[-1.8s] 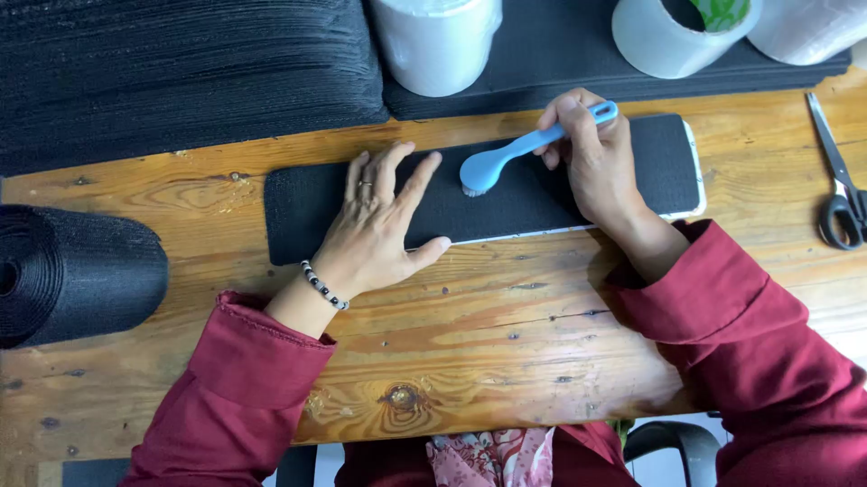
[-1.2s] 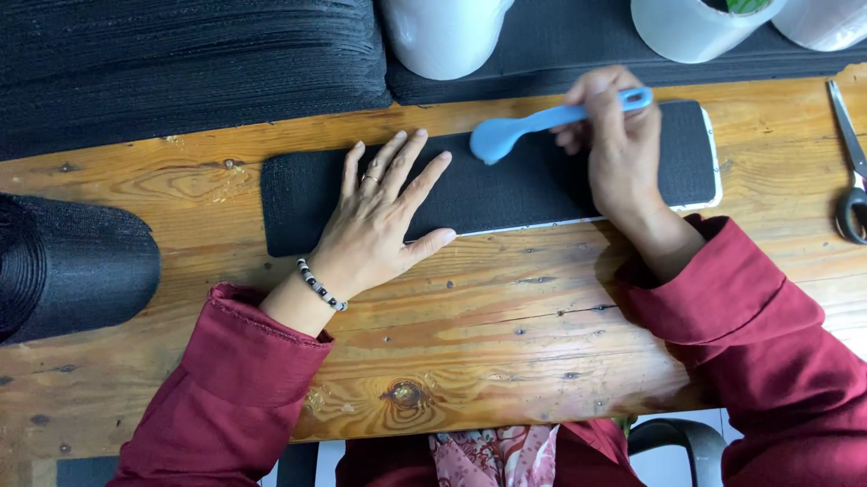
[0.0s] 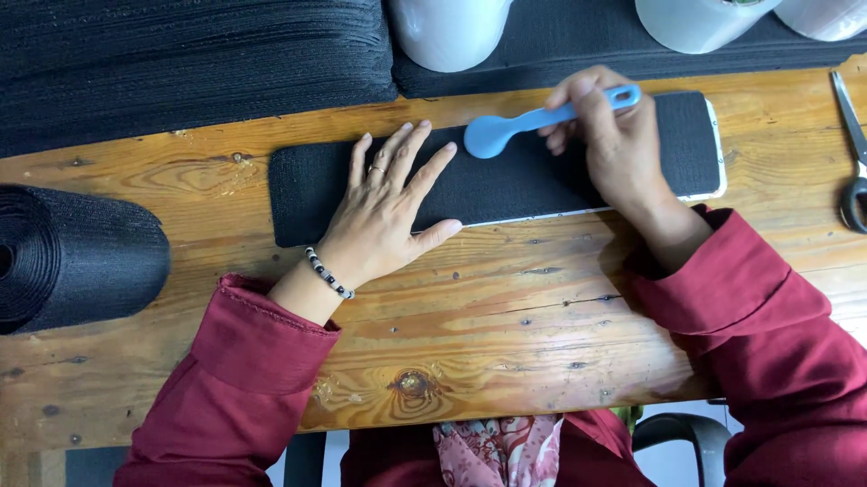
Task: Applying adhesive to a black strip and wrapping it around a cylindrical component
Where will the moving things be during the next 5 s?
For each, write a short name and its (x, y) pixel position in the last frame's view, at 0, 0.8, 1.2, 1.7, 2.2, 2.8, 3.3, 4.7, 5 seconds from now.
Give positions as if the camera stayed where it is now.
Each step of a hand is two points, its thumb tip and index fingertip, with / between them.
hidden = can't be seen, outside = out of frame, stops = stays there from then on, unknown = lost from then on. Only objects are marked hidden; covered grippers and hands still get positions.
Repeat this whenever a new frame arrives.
light blue plastic brush: (545, 118) (566, 101) (574, 107) (568, 127) (564, 143) (556, 177) (562, 152) (546, 111) (577, 90)
left hand: (458, 224)/(453, 148) (459, 223)/(452, 147) (458, 223)/(451, 146) (458, 223)/(451, 146) (458, 222)/(451, 146) (459, 222)/(452, 147) (453, 223)/(446, 145) (460, 229)/(472, 166) (461, 229)/(472, 166)
right hand: (581, 79)/(556, 105) (605, 57)/(581, 86) (609, 65)/(589, 94) (596, 83)/(577, 113) (586, 94)/(570, 130) (562, 133)/(554, 167) (570, 97)/(561, 136) (579, 75)/(557, 97) (617, 46)/(591, 70)

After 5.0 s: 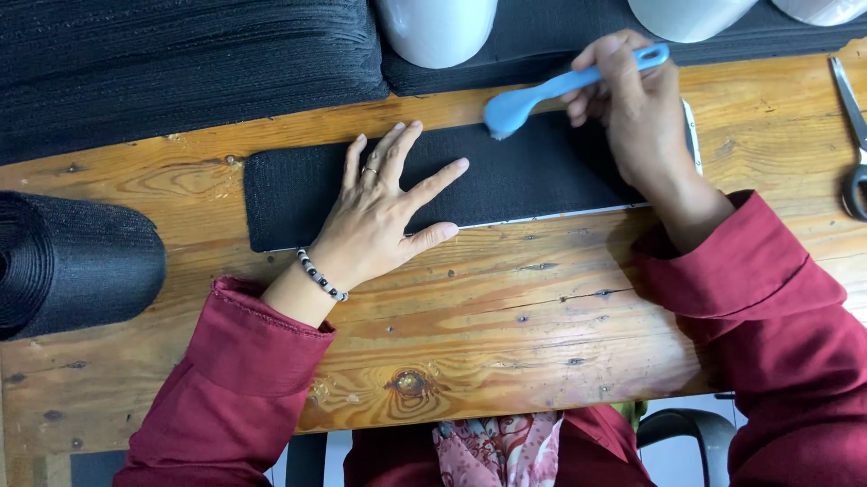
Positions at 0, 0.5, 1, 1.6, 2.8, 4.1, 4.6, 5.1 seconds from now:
light blue plastic brush: (568, 84) (565, 107) (547, 131) (548, 162) (555, 115) (546, 97) (558, 90) (553, 96)
left hand: (454, 227)/(464, 164) (454, 227)/(462, 164) (454, 227)/(464, 164) (454, 228)/(464, 164) (452, 225)/(462, 163) (434, 229)/(442, 159) (453, 229)/(448, 147) (452, 229)/(447, 149)
right hand: (607, 37)/(582, 63) (598, 54)/(575, 88) (569, 76)/(549, 115) (556, 110)/(545, 149) (587, 62)/(566, 96) (587, 57)/(559, 79) (599, 44)/(571, 73) (589, 55)/(565, 78)

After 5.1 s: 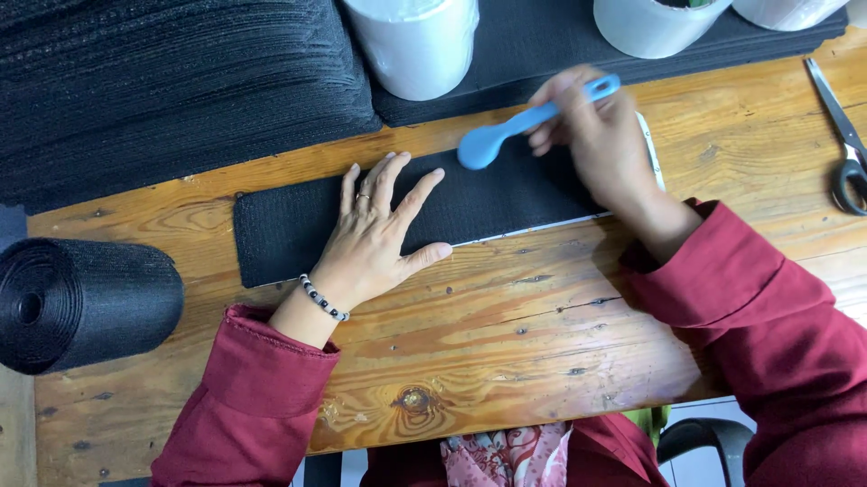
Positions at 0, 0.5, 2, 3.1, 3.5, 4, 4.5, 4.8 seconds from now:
light blue plastic brush: (532, 118) (517, 138) (530, 129) (523, 134) (547, 115) (555, 110) (553, 108) (505, 154)
black strip with white backing: (448, 198) (446, 197) (445, 199) (435, 203) (430, 203) stops
right hand: (561, 79)/(543, 101) (538, 100)/(522, 124) (554, 89)/(535, 113) (544, 92)/(528, 119) (574, 68)/(557, 96) (587, 60)/(566, 90) (586, 60)/(563, 90) (525, 114)/(507, 140)

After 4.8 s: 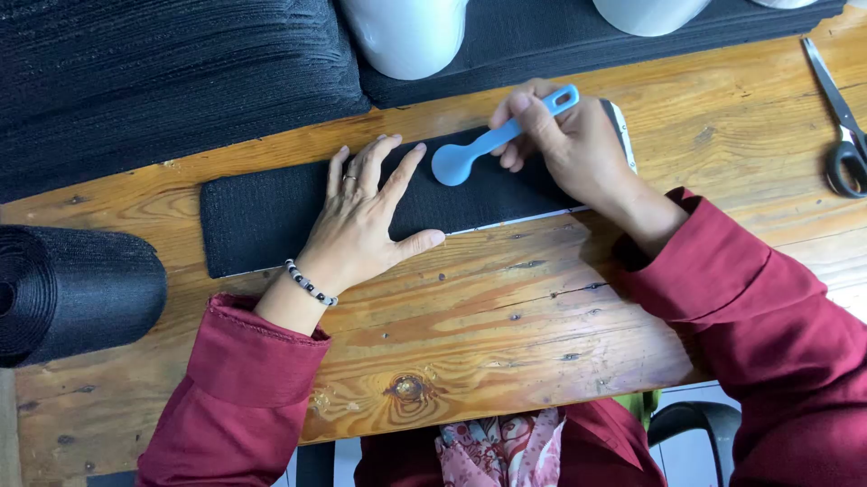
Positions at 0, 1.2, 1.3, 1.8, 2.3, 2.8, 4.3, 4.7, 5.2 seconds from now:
light blue plastic brush: (499, 135) (522, 142) (506, 168) (500, 173) (554, 93) (537, 91) (533, 104) (521, 121) (525, 116)
left hand: (442, 236)/(422, 148) (443, 236)/(423, 148) (443, 236)/(424, 149) (442, 236)/(423, 151) (442, 230)/(424, 150) (441, 231)/(423, 151) (441, 232)/(410, 147) (441, 232)/(404, 147) (438, 238)/(398, 156)
right hand: (520, 93)/(500, 121) (531, 90)/(520, 130) (507, 121)/(500, 163) (501, 125)/(492, 163) (586, 37)/(561, 74) (571, 45)/(546, 72) (559, 57)/(539, 87) (540, 75)/(523, 106) (549, 71)/(528, 100)

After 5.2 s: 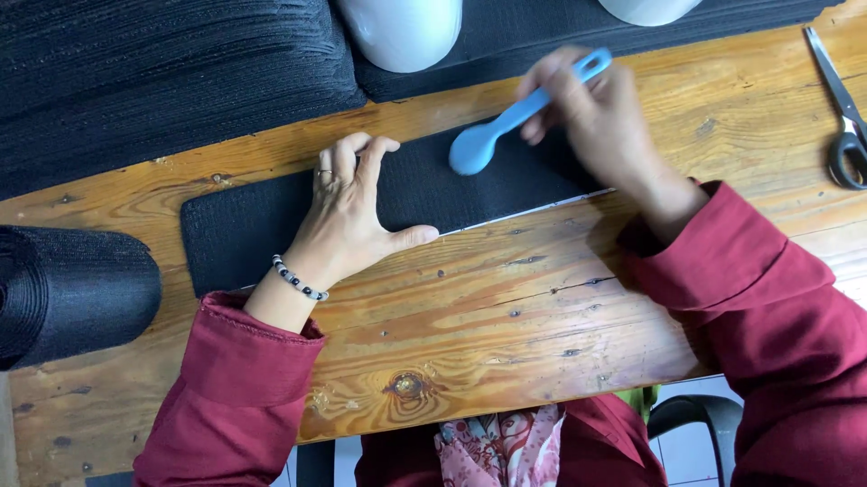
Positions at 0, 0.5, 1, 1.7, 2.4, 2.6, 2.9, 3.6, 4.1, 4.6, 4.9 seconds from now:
light blue plastic brush: (524, 110) (547, 89) (551, 87) (560, 73) (529, 113) (568, 84) (529, 136) (576, 122) (569, 87) (547, 81) (573, 66)
left hand: (437, 234)/(395, 151) (437, 234)/(396, 144) (436, 233)/(397, 145) (436, 233)/(397, 144) (437, 233)/(398, 144) (436, 234)/(397, 143) (436, 232)/(399, 142) (436, 233)/(398, 142) (436, 232)/(398, 141) (431, 237)/(432, 155) (442, 231)/(430, 154)
right hand: (549, 63)/(527, 93) (576, 37)/(557, 67) (581, 32)/(555, 69) (600, 16)/(565, 52) (544, 64)/(527, 101) (591, 27)/(572, 66) (538, 81)/(526, 123) (577, 63)/(568, 107) (603, 15)/(579, 72) (578, 25)/(555, 60) (616, 6)/(584, 47)

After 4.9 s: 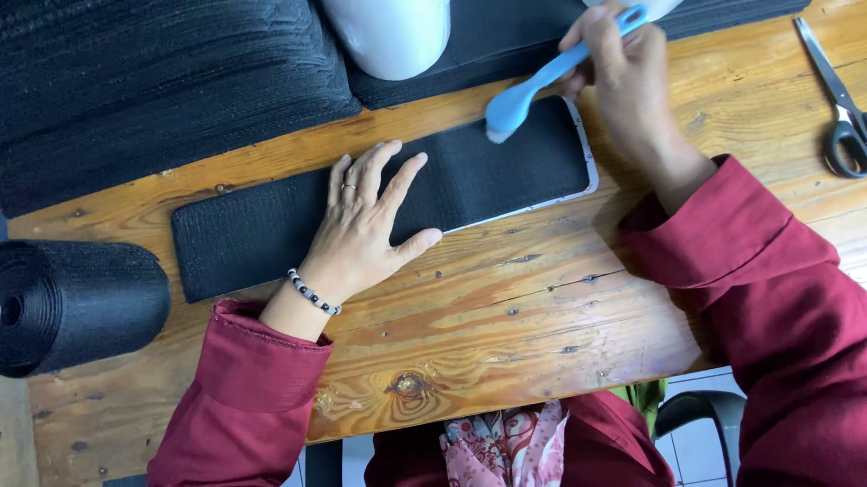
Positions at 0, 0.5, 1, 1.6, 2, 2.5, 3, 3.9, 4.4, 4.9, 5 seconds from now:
light blue plastic brush: (559, 66) (551, 71) (550, 78) (575, 56) (561, 68) (550, 79) (556, 92) (564, 118) (542, 97) (551, 82) (579, 63)
right hand: (597, 6)/(570, 47) (586, 13)/(560, 52) (580, 23)/(556, 58) outside/(577, 44) (593, 10)/(566, 52) (575, 22)/(553, 62) (572, 31)/(557, 79) (560, 69)/(554, 104) (558, 43)/(542, 81) (574, 28)/(551, 68) (608, 4)/(580, 55)

